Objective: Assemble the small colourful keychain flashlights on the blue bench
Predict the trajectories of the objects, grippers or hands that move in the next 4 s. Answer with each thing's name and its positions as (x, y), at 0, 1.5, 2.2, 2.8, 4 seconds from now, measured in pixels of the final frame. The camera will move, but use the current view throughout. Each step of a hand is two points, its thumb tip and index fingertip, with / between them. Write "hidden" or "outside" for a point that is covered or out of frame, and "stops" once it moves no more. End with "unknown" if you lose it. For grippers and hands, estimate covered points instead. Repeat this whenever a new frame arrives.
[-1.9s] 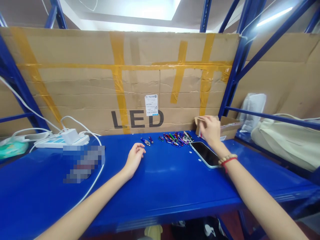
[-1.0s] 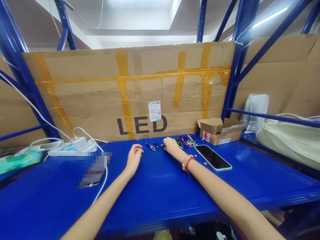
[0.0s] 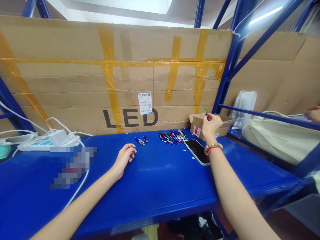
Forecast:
small bunch of blue keychain flashlights: (142, 141) hidden (201, 106) hidden hidden
left hand: (136, 149)/(135, 147) (128, 145)/(128, 143) (134, 145)/(133, 145) (134, 146)/(133, 145) (127, 145)/(128, 144)
right hand: (207, 117)/(206, 114) (137, 140)/(135, 139) (200, 111)/(201, 111) unknown

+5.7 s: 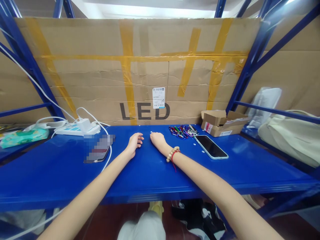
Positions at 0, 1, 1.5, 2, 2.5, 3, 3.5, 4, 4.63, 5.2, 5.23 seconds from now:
small silver button batteries: (160, 132) (160, 132) (160, 132) (160, 132) (160, 132) (160, 132) (160, 132) (167, 140) (161, 143) hidden hidden
left hand: (142, 134)/(143, 135) (138, 133)/(140, 133) (138, 133)/(140, 134) (138, 133)/(140, 134) (138, 133)/(140, 134) (139, 133)/(140, 134) (152, 142)/(154, 140) (158, 142)/(159, 143) (157, 144)/(158, 145) (156, 141)/(157, 142) (156, 141)/(158, 142)

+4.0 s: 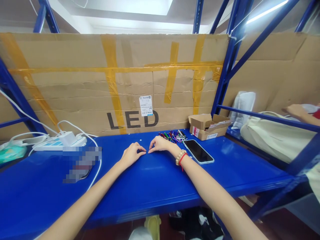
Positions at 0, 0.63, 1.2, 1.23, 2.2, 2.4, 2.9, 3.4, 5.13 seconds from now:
right hand: (148, 153)/(150, 150) (148, 155)/(152, 154) (166, 134)/(170, 134) (171, 128)/(175, 130) unknown

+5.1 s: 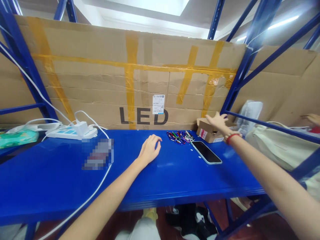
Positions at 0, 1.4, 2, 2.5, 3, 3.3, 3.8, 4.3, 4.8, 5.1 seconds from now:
pile of colourful keychain flashlights: (180, 137) (142, 146) (142, 142) (146, 144) stops
black keychain flashlight: hidden hidden (154, 138) (160, 142) stops
left hand: (158, 142)/(161, 143) (139, 132)/(140, 131) (152, 143)/(152, 140) (156, 138)/(155, 144) (156, 139)/(156, 142) (146, 130)/(152, 135) (146, 132)/(152, 136) stops
right hand: (200, 117)/(209, 113) (141, 133)/(143, 132) (156, 139)/(155, 138) (160, 143)/(158, 140) (159, 144)/(156, 146) stops

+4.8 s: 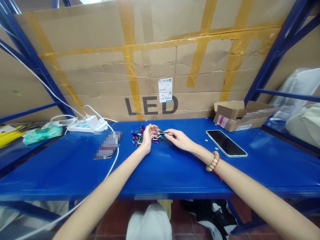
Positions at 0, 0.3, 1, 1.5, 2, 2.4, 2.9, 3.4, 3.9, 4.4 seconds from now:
black keychain flashlight: (167, 134) (167, 134) (167, 136) (167, 136) (167, 136) (166, 135) (166, 135) (171, 127) (184, 127) (197, 126)
left hand: (151, 123)/(157, 127) (151, 123)/(157, 127) (151, 123)/(157, 127) (151, 124)/(157, 127) (152, 124)/(157, 127) (152, 124)/(157, 127) (152, 124)/(157, 127) (152, 124)/(157, 127) (159, 131)/(155, 125) (150, 128)/(146, 122)
right hand: (165, 135)/(162, 135) (165, 136)/(162, 135) (164, 138)/(161, 137) (163, 139)/(162, 138) (164, 138)/(162, 137) (165, 137)/(161, 136) (165, 137)/(161, 136) (171, 129)/(169, 126) (189, 125)/(189, 120) (158, 127)/(159, 128)

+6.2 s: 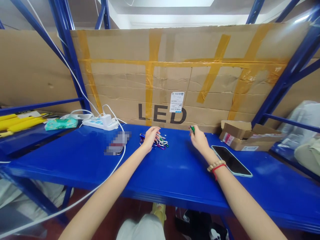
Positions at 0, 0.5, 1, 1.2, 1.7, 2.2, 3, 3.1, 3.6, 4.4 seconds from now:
green keychain flashlight: (193, 129) (169, 144) (163, 140) (164, 139) (164, 140) (164, 140) (166, 141) stops
left hand: (159, 129)/(161, 129) (168, 134)/(164, 145) (160, 130)/(158, 141) (159, 129)/(158, 138) (152, 126)/(155, 128) (152, 126)/(157, 127) (155, 127)/(163, 129) stops
right hand: (191, 132)/(189, 129) (166, 145)/(164, 142) (164, 141)/(158, 137) (166, 141)/(160, 137) (165, 143)/(161, 140) (167, 142)/(162, 139) (167, 141)/(163, 140) (168, 141)/(164, 140) (169, 140)/(164, 139) (170, 139)/(165, 139)

